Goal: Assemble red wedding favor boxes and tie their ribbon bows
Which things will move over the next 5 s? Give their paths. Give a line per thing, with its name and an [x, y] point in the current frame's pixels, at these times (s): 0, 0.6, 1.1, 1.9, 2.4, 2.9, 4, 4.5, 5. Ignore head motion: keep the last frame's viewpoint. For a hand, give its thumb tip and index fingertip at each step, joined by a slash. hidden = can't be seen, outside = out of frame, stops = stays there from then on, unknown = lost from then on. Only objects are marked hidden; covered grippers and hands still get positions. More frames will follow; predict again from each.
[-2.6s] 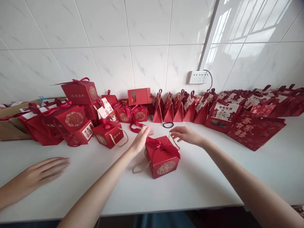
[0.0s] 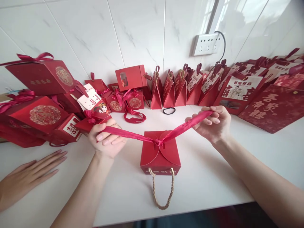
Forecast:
red favor box with satin ribbon and gold rope handles: [160, 153] [159, 152] [166, 126] [162, 134] [165, 137] [166, 137] stops
left hand: [108, 128]/[100, 135] [105, 116]/[105, 119] [102, 119]/[101, 125] [148, 129]/[148, 126] [149, 131]/[139, 141] [153, 139]/[145, 142] [145, 129]/[142, 136] [153, 85]/[158, 81] [141, 65]/[132, 40]
right hand: [208, 107]/[219, 118] [217, 103]/[224, 110] [228, 101]/[234, 111] [175, 126]/[168, 123] [176, 122]/[174, 121] [178, 121]/[185, 129] [196, 114]/[202, 125] [184, 77]/[168, 84] [166, 68]/[170, 64]

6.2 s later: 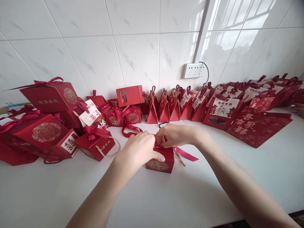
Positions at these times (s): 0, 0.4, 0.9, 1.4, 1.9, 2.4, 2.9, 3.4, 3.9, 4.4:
red favor box with satin ribbon and gold rope handles: [161, 158] [160, 157] [162, 157] [161, 156] [159, 156] [158, 158] [158, 157] [156, 157] [154, 156] [153, 158]
left hand: [165, 158]/[152, 151] [154, 150]/[150, 153] [154, 141]/[154, 146] [153, 141]/[152, 146] [149, 139]/[150, 143] [147, 142]/[150, 145] [143, 127]/[144, 131] [148, 124]/[150, 117] [138, 103]/[141, 106] [139, 101]/[137, 108]
right hand: [166, 144]/[163, 148] [164, 145]/[167, 143] [167, 144]/[168, 142] [167, 143]/[167, 143] [164, 144]/[165, 144] [160, 150]/[161, 148] [164, 152]/[168, 145] [155, 144]/[163, 143] [170, 121]/[175, 126] [165, 103]/[165, 108]

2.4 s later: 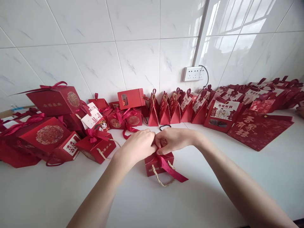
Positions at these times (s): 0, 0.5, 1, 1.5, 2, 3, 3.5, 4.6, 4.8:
red favor box with satin ribbon and gold rope handles: [159, 161] [159, 160] [157, 160] [154, 159] [154, 161] [154, 175] [155, 186] [159, 170] [159, 172]
left hand: [148, 145]/[151, 148] [144, 129]/[145, 134] [148, 126]/[150, 120] [139, 106]/[142, 109] [140, 104]/[138, 111] [139, 104]/[138, 120] [136, 98]/[126, 118] [148, 111]/[147, 102] [158, 116]/[159, 105]
right hand: [160, 153]/[162, 150] [165, 154]/[169, 148] [156, 146]/[163, 146] [170, 124]/[175, 129] [165, 107]/[166, 111] [171, 111]/[168, 116] [180, 103]/[179, 110] [180, 101]/[177, 103] [176, 106]/[176, 109]

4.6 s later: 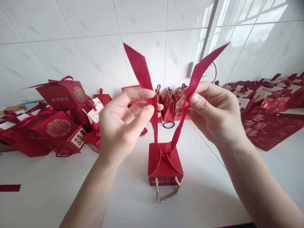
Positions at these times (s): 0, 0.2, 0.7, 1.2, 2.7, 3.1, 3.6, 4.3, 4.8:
red favor box with satin ribbon and gold rope handles: [165, 164] [165, 165] [169, 168] [169, 170] [169, 172] [170, 174] [170, 174] [169, 172] [169, 168]
left hand: [154, 105]/[154, 95] [165, 111]/[165, 99] [181, 116]/[179, 109] [158, 102]/[160, 110] [155, 105]/[161, 115] [146, 99]/[152, 111] [150, 98]/[153, 113] [145, 97]/[149, 110] [131, 107]/[133, 114]
right hand: [188, 95]/[185, 98] [184, 100]/[183, 104] [171, 114]/[185, 109] [174, 112]/[175, 118] [167, 124]/[160, 121] [169, 114]/[175, 117] [160, 142]/[157, 128] [170, 127]/[175, 128] [204, 126]/[201, 127]

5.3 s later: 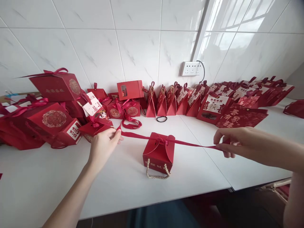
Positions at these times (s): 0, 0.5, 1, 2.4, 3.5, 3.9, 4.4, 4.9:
left hand: [121, 131]/[119, 139] [125, 138]/[125, 135] [148, 152]/[141, 157] [145, 155]/[135, 159] [143, 153]/[135, 158] [145, 152]/[142, 159] [145, 155]/[140, 159] [146, 155]/[138, 159]
right hand: [220, 144]/[220, 150] [201, 148]/[201, 153] [166, 145]/[177, 141] [175, 144]/[181, 150] [181, 148]/[184, 153] [173, 142]/[176, 148] [174, 147]/[180, 148] [173, 149]/[179, 148]

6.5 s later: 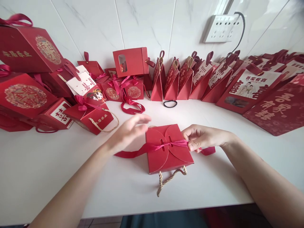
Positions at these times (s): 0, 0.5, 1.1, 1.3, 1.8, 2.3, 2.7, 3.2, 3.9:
left hand: [147, 123]/[151, 119] [153, 128]/[153, 124] [161, 171]/[158, 119] [164, 185]/[164, 119] [161, 166]/[169, 125] [163, 166]/[166, 123] [158, 162]/[167, 125] unknown
right hand: [188, 150]/[193, 150] [187, 151]/[192, 150] [187, 148]/[192, 147] [185, 147]/[192, 145] [186, 149]/[189, 148] [189, 150]/[191, 148] [186, 144]/[189, 143] [189, 143]/[193, 146] [189, 151]/[199, 144]

